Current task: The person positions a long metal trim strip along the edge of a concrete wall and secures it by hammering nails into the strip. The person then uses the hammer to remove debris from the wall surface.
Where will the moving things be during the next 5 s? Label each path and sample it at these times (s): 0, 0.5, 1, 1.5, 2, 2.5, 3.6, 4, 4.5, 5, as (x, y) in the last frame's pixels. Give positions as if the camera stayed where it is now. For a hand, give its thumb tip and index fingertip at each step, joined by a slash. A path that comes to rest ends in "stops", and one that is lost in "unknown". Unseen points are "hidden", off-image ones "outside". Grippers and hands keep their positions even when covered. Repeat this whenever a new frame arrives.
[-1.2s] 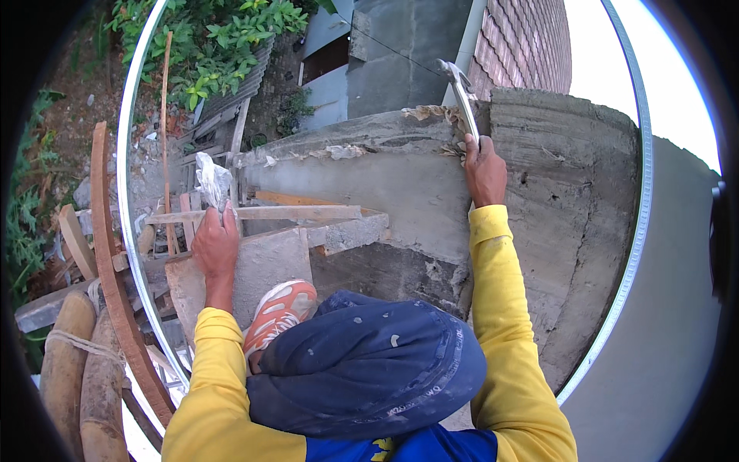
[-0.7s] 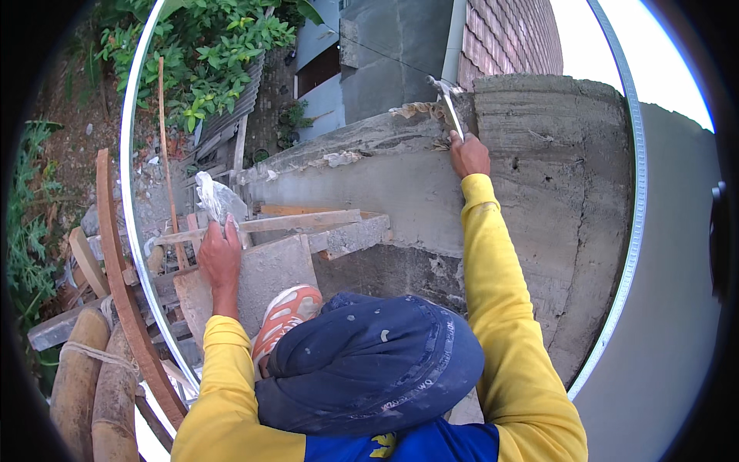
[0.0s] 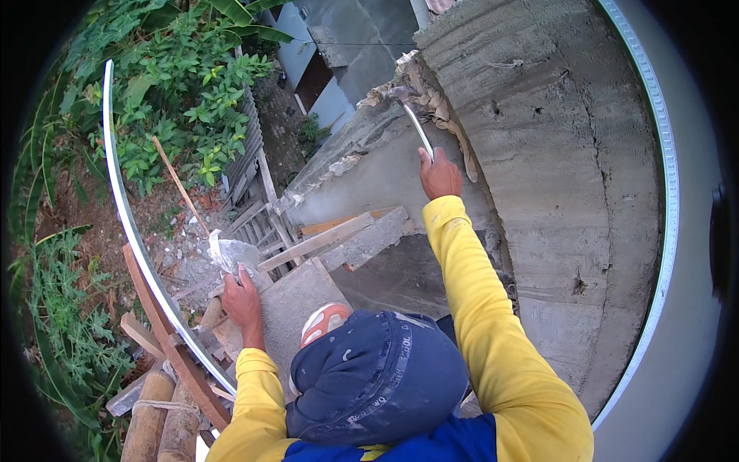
metal claw hammer: (416, 122) (404, 94) (406, 99) (402, 242) (412, 271) (423, 288) (441, 301) (432, 287) (425, 286) (444, 293)
clear crumpled plastic bag: (237, 256) (236, 256) (230, 253) (222, 264) hidden hidden hidden hidden hidden hidden
torn brown paper strip with red print: (378, 96) (378, 96) (378, 96) (378, 96) (368, 92) (359, 89) (352, 163) (265, 253) hidden hidden
left hand: (242, 269)/(237, 281) (242, 269)/(237, 282) (241, 269)/(228, 271) (205, 259)/(199, 274) (376, 62)/(366, 75) (401, 58)/(387, 73) (316, 171)/(314, 190) (247, 277)/(241, 276) (348, 247)/(344, 244) (467, 161)/(458, 168)
right hand: (421, 151)/(432, 160) (406, 117)/(417, 132) (411, 124)/(423, 138) (408, 273)/(410, 286) (412, 300)/(410, 314) (419, 310)/(416, 324) (435, 327)/(427, 340) (425, 317)/(419, 329) (420, 313)/(414, 322) (432, 320)/(427, 327)

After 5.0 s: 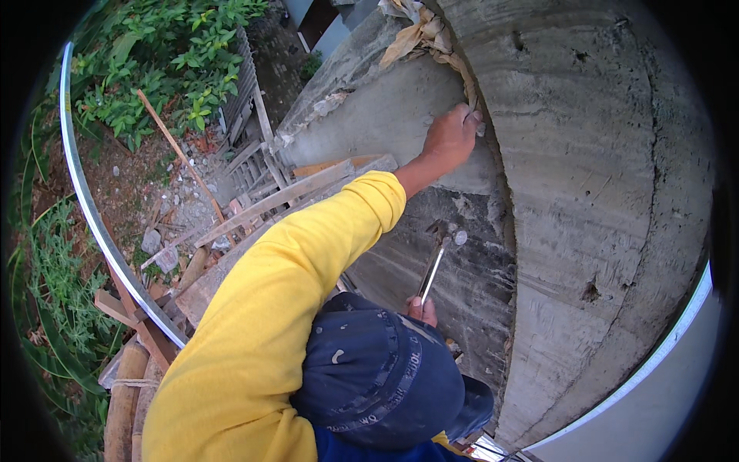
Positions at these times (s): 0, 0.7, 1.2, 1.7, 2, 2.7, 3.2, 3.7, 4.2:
metal claw hammer: (434, 267) (442, 263) (446, 266) (445, 267) (451, 271) (439, 264) (443, 264) (442, 267) (496, 295)
narrow brown paper strip: (475, 113) (212, 180) hidden hidden hidden hidden hidden hidden hidden
crumpled brown and white paper wad: (418, 33) (418, 33) (407, 7) (390, 23) (370, 24) (345, 9) (345, 9) (365, 3) (373, 17)
left hand: (478, 114)/(466, 120) (236, 162)/(248, 169) (445, 25)/(434, 38) (368, 29)/(360, 45) (427, 50)/(411, 16) (428, 47)/(424, 34) (371, 46)/(375, 45) outside outside
right hand: (417, 296)/(410, 303) (422, 286)/(420, 295) (425, 289)/(423, 299) (427, 287)/(425, 300) (432, 295)/(426, 306) (421, 290)/(417, 299) (422, 289)/(418, 299) (422, 293)/(419, 304) (471, 311)/(465, 321)

